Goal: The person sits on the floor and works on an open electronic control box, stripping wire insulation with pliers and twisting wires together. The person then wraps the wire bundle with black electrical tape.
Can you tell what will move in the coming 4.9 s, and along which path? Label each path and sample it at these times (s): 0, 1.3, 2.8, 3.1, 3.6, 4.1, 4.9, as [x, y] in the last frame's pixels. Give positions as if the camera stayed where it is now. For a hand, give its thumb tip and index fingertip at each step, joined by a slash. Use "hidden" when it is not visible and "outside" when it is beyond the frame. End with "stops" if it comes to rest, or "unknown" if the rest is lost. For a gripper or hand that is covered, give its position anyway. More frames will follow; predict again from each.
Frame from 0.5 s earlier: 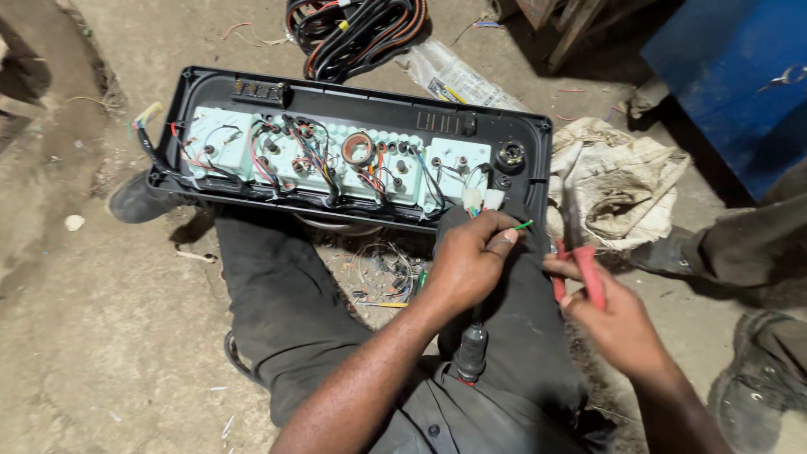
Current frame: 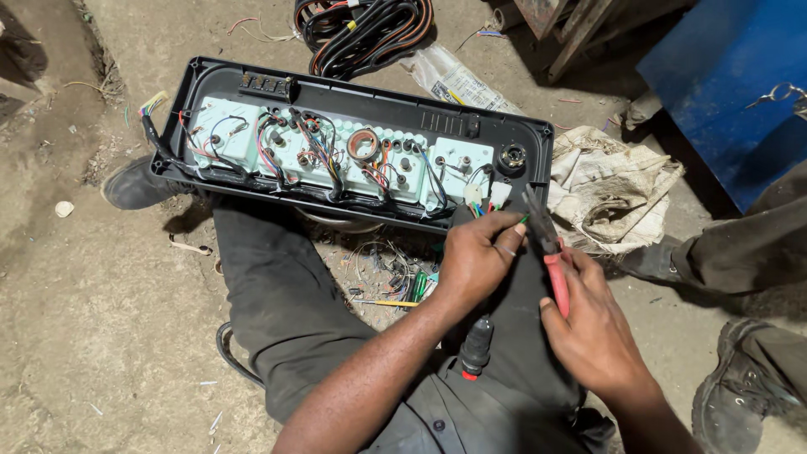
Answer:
multicolored wire bundle with black and red switch and white connectors: [485, 271] [490, 274] [493, 258] [494, 254] [520, 246] [520, 264] [510, 265]
left hand: [518, 226]/[518, 215] [538, 237]/[531, 236] [509, 218]/[507, 208] [507, 202]/[504, 197] [501, 188]/[506, 189] [491, 207]/[489, 198] [516, 227]/[525, 217]
right hand: [546, 302]/[557, 254] [576, 276]/[572, 249] [554, 263]/[551, 248] [486, 281]/[512, 225] [507, 262]/[518, 231] [523, 282]/[504, 260] [505, 285]/[503, 251]

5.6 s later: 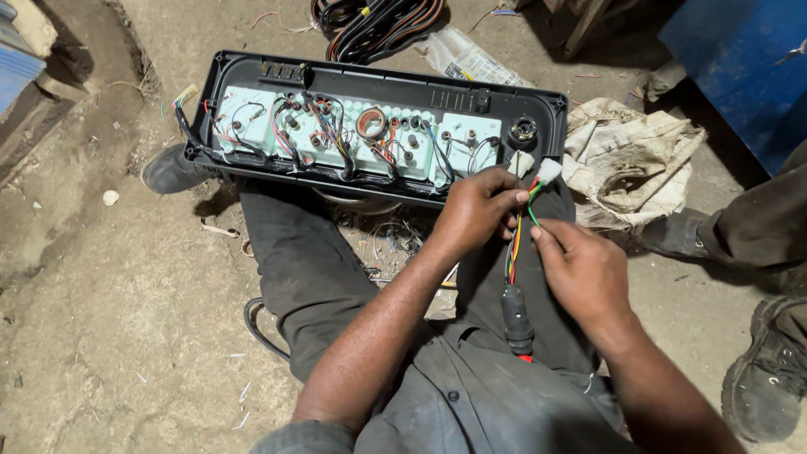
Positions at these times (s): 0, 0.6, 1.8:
left hand: [527, 195]/[525, 194] [516, 213]/[516, 206] [509, 224]/[507, 210]
right hand: [533, 232]/[533, 223] [513, 246]/[509, 241] [512, 248]/[511, 245]

